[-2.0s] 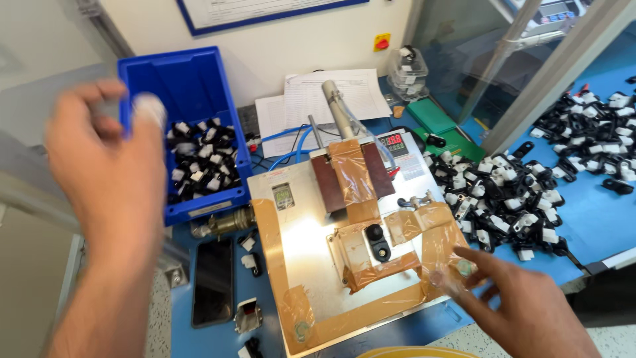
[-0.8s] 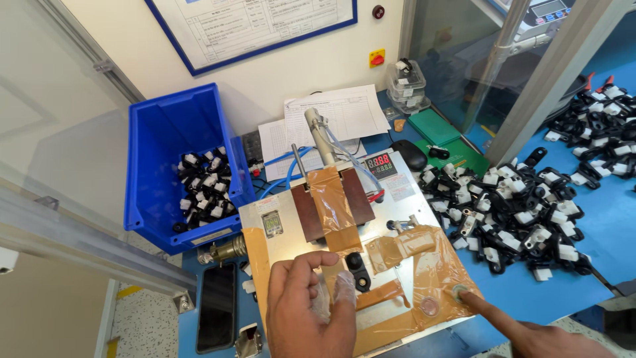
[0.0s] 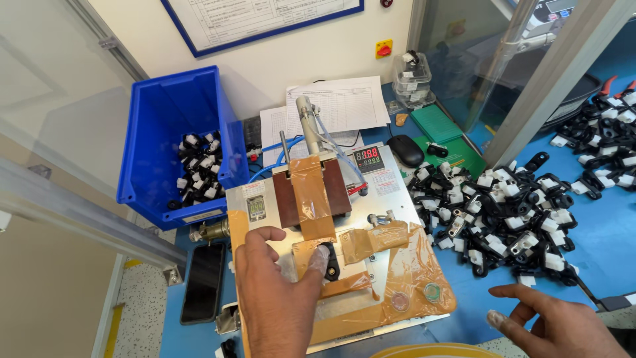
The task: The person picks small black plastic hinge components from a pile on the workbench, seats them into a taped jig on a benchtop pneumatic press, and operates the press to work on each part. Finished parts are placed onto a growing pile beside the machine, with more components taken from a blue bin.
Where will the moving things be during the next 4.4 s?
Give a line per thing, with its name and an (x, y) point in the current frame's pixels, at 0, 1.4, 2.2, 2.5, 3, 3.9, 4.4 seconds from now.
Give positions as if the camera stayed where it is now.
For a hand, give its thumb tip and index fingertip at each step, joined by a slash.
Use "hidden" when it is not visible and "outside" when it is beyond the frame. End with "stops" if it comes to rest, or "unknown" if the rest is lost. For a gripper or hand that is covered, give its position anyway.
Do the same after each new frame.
black and white plastic hinge part: (329, 262) (329, 262) (329, 262) (329, 262) (329, 262) (261, 224) (194, 192)
black and white plastic hinge part: hidden (501, 255) (470, 327) (461, 331) (443, 338) (346, 267) (341, 262)
left hand: (325, 253)/(279, 233) (281, 275)/(238, 253) (329, 276)/(293, 259) (316, 299)/(292, 274) (335, 274)/(318, 246) (269, 231)/(253, 213) (222, 177)/(205, 179)
right hand: (496, 319)/(503, 300) (496, 262)/(490, 254) (459, 328)/(420, 280) (478, 333)/(450, 290) (449, 347)/(453, 329) (375, 262)/(384, 254) (359, 251)/(372, 238)

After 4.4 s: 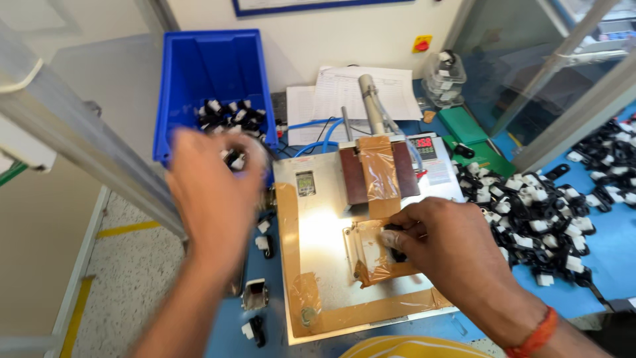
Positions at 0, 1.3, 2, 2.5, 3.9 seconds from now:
left hand: (259, 147)/(238, 147) (379, 247)/(364, 210) (375, 244)/(352, 206) (359, 234)/(333, 202) (351, 239)/(337, 208)
right hand: (388, 238)/(398, 227) (491, 333)/(452, 283) (471, 336)/(461, 290) (538, 261)/(515, 254) (518, 266)/(539, 252)

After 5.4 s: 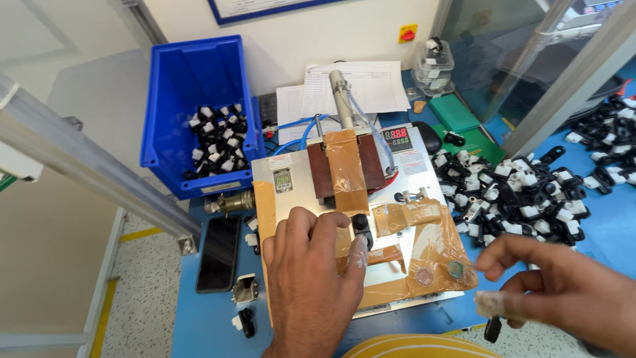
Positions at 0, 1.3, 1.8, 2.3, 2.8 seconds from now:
black and white plastic hinge part: (363, 232) (295, 274) hidden hidden hidden
black and white plastic hinge part: (493, 322) (367, 239) (363, 233) stops
left hand: (361, 245)/(342, 223) (297, 271)/(283, 257) (232, 127)/(213, 114) (315, 241)/(300, 220) (342, 248)/(332, 222)
right hand: (488, 300)/(488, 287) (370, 226)/(378, 220) (454, 308)/(473, 284) outside/(478, 329) (492, 351)/(480, 332)

